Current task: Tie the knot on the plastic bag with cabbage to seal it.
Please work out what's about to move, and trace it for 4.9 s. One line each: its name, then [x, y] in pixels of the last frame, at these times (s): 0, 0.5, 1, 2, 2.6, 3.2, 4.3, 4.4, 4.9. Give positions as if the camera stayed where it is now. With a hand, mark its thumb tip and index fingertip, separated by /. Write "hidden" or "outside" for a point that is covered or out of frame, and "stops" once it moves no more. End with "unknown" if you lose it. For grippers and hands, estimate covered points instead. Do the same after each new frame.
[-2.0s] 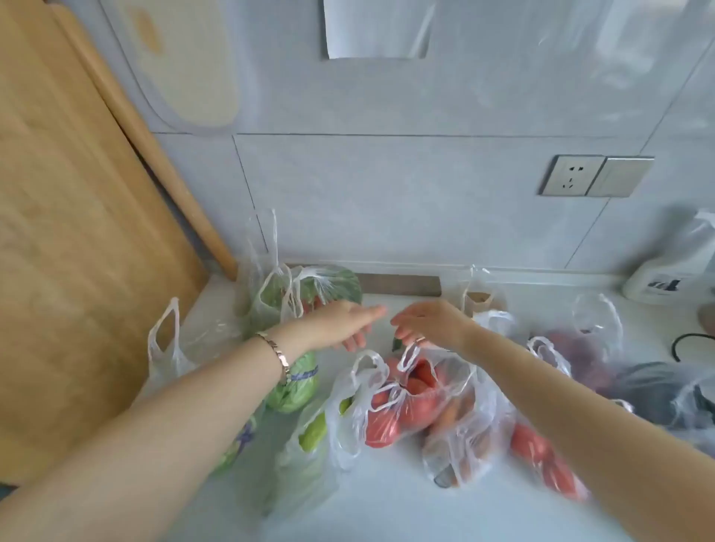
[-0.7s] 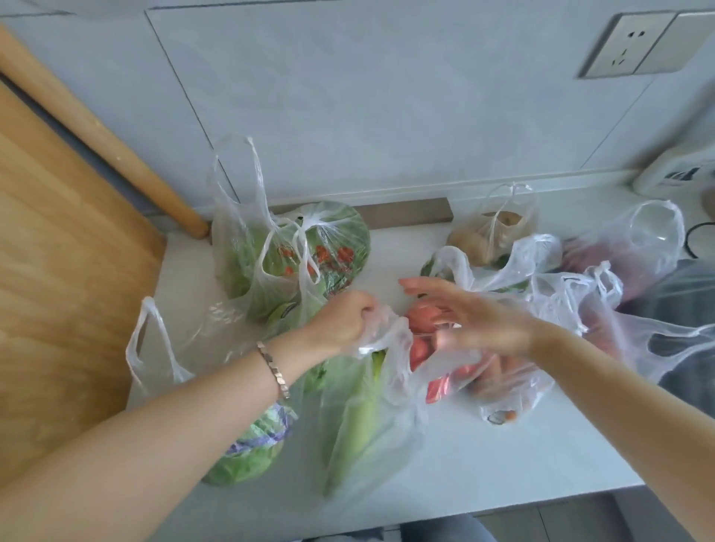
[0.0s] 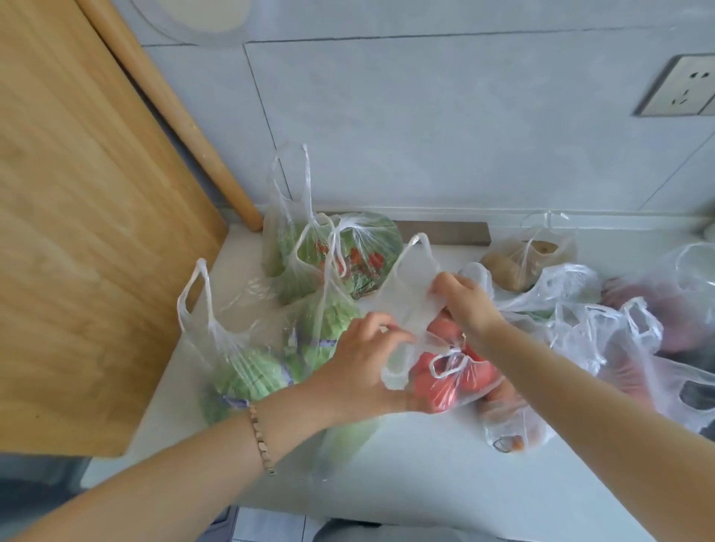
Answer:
clear bag of long green vegetables: [363, 419] [370, 425] [362, 413] [369, 380] [363, 368] [372, 383] [357, 400] [362, 406] [352, 382]
left hand: [437, 407]/[417, 337] [398, 366]/[386, 341] [315, 314]/[327, 332] [381, 312]/[387, 319] [347, 315]/[348, 318] [382, 340]/[375, 337] [352, 396]/[344, 366] [360, 427]/[347, 395] [300, 339]/[306, 321]
right hand: [434, 284]/[435, 299] [440, 293]/[454, 317] [457, 287]/[473, 306] [365, 336]/[369, 321] [384, 303]/[387, 305] [381, 338]/[383, 323] [372, 375]/[352, 355] [364, 390]/[346, 364] [419, 318]/[407, 336]

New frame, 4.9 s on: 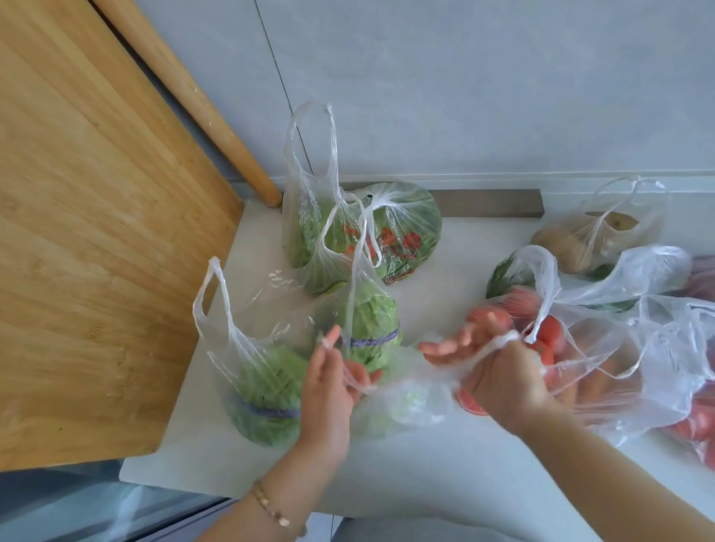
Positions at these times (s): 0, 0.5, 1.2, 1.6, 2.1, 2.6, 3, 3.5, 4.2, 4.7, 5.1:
clear bag of long green vegetables: [397, 397] [399, 401] [395, 410] [385, 422] [396, 421] [403, 419] [402, 423] [406, 420] [396, 422] [390, 426] [384, 422]
clear bag of two cabbages: [304, 363] [304, 363] [304, 363] [304, 363] [304, 363] [304, 363] [304, 363] [304, 363] [304, 363] [304, 363] [308, 378]
left hand: [333, 344]/[340, 322] [378, 343]/[386, 330] [408, 344]/[398, 308] [390, 301]/[408, 321] [402, 351]/[396, 361] [404, 364]/[403, 372] [397, 364]/[394, 377] [402, 380]/[394, 390] [398, 374]/[399, 391] [379, 347]/[378, 355] [257, 321]/[242, 329]
right hand: [474, 319]/[465, 349] [487, 327]/[475, 343] [400, 360]/[389, 363] [387, 382]/[405, 407] [401, 361]/[395, 382] [401, 360]/[424, 343] [400, 380]/[386, 363] [405, 383]/[399, 387] [411, 403]/[417, 401] [403, 394]/[408, 394] [333, 265]/[340, 284]

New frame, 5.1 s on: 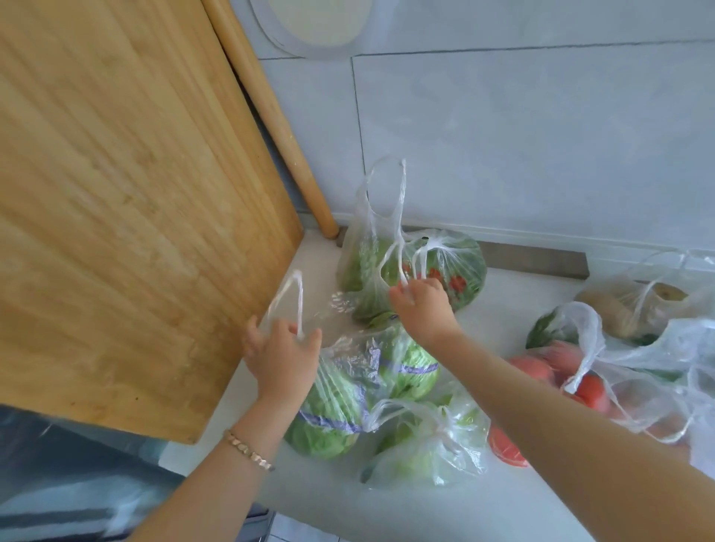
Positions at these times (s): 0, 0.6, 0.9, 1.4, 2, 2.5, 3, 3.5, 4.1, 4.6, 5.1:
clear bag of two cabbages: [357, 386] [357, 393] [360, 387] [353, 380] [351, 368] [357, 377] [350, 375] [346, 375] [354, 374] [346, 365] [344, 368]
left hand: [315, 330]/[300, 336] [322, 290]/[335, 288] [355, 319]/[376, 313] [374, 336]/[382, 329] [372, 319]/[377, 332] [369, 345]/[362, 349] [359, 335]/[363, 336] [355, 337]/[352, 337] [330, 334]/[317, 329] [320, 314]/[326, 327] [363, 316]/[355, 309]
right hand: [389, 290]/[393, 308] [418, 298]/[412, 326] [414, 305]/[388, 300] [370, 341]/[358, 329] [383, 317]/[375, 328] [363, 333]/[363, 334] [366, 348]/[358, 337] [364, 336]/[372, 340] [391, 387]/[403, 405] [372, 312]/[361, 303] [348, 348]/[354, 362]

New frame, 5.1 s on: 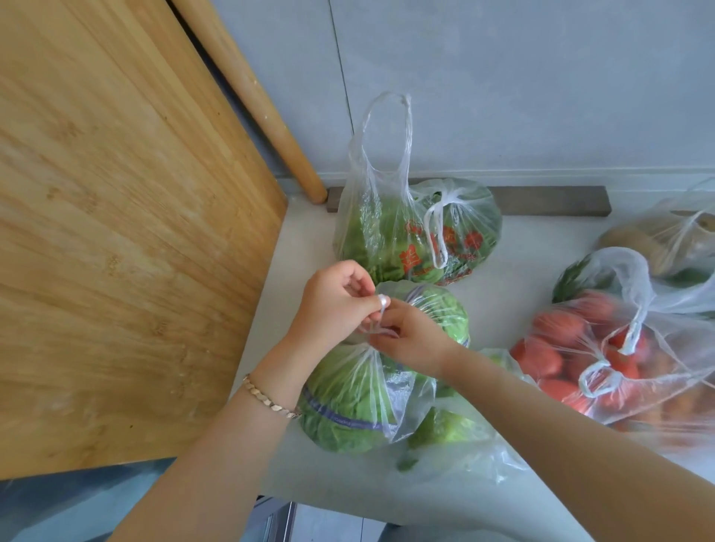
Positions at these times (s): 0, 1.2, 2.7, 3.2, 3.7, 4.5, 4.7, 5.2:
red-printed bag of leafy greens: [418, 231] [418, 231] [418, 231] [418, 231] [418, 231] [423, 235] [421, 238] [445, 245]
left hand: [382, 299]/[373, 293] [385, 325]/[385, 328] [370, 316]/[371, 336] [377, 318]/[383, 325] [362, 321]/[366, 324] [407, 186]/[375, 155] [427, 179]/[409, 165] [432, 175]/[444, 177]
right hand: [368, 336]/[378, 352] [376, 309]/[370, 313] [377, 317]/[371, 312] [385, 337]/[366, 336] [398, 350]/[394, 349] [480, 207]/[462, 182] [445, 236]/[430, 224] [504, 175]/[500, 206]

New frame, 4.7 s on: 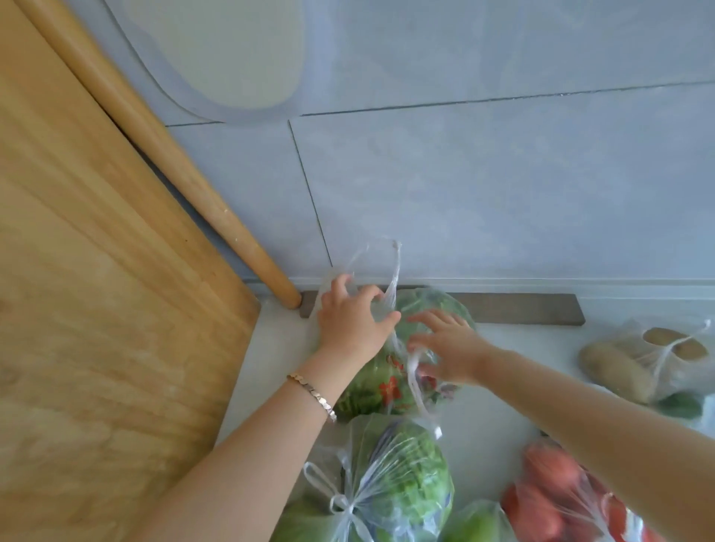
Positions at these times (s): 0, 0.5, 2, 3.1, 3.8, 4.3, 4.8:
red-printed bag of leafy greens: [397, 358] [423, 381] [439, 390] [451, 396] stops
left hand: [397, 310]/[379, 292] [401, 312]/[413, 320] [413, 335]/[418, 347] [459, 326]/[450, 359] [448, 338]/[453, 336] [434, 334]/[435, 324] [440, 339]/[442, 333]
right hand: [419, 363]/[404, 347] [472, 325]/[472, 352] [459, 344]/[456, 373] [441, 356]/[446, 347] [484, 332]/[467, 343] [453, 366]/[473, 385] [460, 358]/[461, 351]

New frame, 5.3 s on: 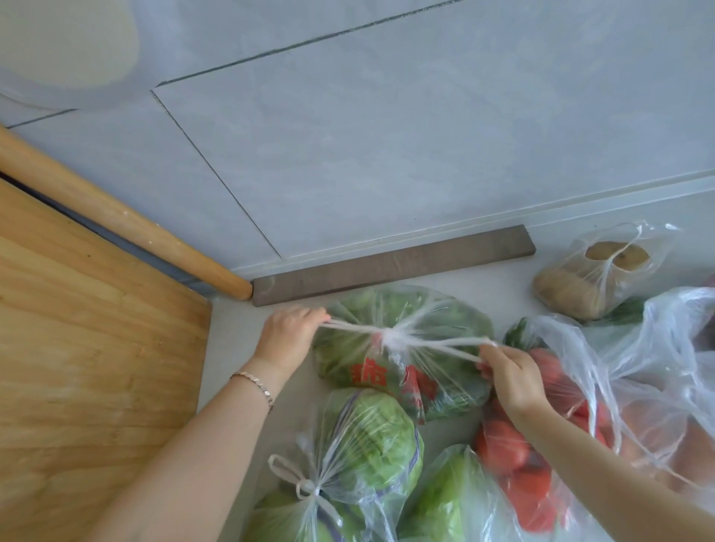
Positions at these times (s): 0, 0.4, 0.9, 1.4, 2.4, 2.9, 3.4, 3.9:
left hand: [321, 327]/[322, 321] [345, 283]/[350, 296] [355, 301]/[330, 256] [364, 306]/[357, 268] [343, 310]/[348, 311] [402, 321]/[402, 327] [399, 324]/[398, 324] [397, 328]/[398, 325]
right hand: [480, 345]/[476, 366] [459, 313]/[447, 308] [416, 336]/[414, 338] [425, 297]/[415, 319] [399, 307]/[390, 318] [405, 311]/[398, 322] [401, 313]/[438, 300] [412, 343]/[395, 306]

